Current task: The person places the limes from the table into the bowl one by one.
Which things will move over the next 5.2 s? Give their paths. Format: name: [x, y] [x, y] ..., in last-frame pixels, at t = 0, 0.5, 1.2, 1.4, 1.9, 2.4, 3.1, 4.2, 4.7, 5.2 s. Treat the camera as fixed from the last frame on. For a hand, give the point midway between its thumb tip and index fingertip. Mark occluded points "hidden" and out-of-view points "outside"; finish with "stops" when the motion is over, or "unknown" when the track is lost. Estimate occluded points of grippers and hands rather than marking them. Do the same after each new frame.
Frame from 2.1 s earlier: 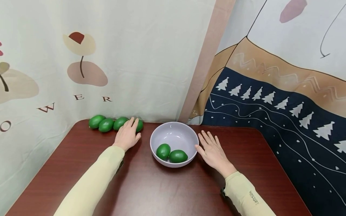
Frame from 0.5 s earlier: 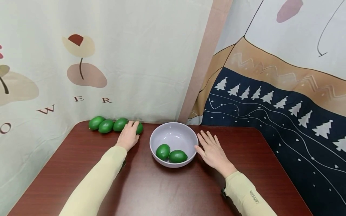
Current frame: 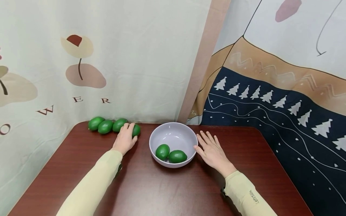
green lime: [135, 130] [134, 131] [136, 132] [137, 131] [140, 131] [145, 130] [151, 130] [161, 134] stops
left hand: [130, 130] [129, 131] [131, 131] [132, 131] [136, 130] [141, 129] [148, 130] [157, 134] [158, 136] [159, 137]

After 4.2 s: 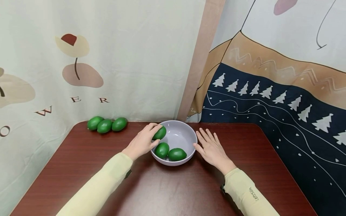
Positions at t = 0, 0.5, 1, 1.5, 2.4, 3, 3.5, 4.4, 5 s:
left hand: [156, 133] [156, 134] [158, 136] [158, 138] [157, 138] [157, 136] [153, 134] [139, 130] [131, 128]

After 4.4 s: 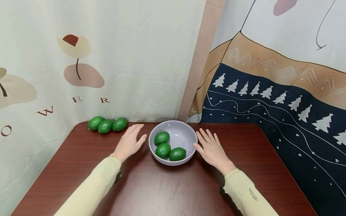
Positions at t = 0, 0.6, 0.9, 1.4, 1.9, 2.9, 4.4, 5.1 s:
green lime: [120, 124] [120, 124] [120, 124] [120, 124] [121, 123] [123, 124] [131, 132] [133, 137]
left hand: [140, 130] [132, 128] [127, 127] [121, 126] [118, 124] [119, 125] [127, 133] [129, 137]

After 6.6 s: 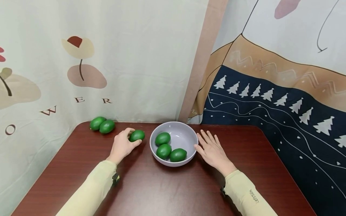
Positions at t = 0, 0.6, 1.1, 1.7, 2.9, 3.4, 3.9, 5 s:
green lime: [137, 136] [141, 132] [145, 129] [151, 127] [163, 126] [168, 126] [172, 127] [178, 129]
left hand: [132, 136] [137, 131] [141, 129] [147, 127] [159, 125] [164, 126] [169, 127] [175, 130]

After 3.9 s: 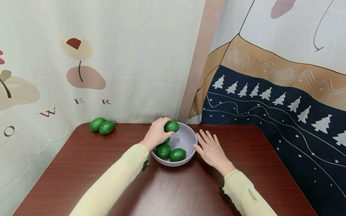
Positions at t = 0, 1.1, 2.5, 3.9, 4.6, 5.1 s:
green lime: [171, 127] [177, 129] [176, 133] stops
left hand: [168, 127] [174, 130] [172, 134] [168, 128] [162, 125] [156, 124]

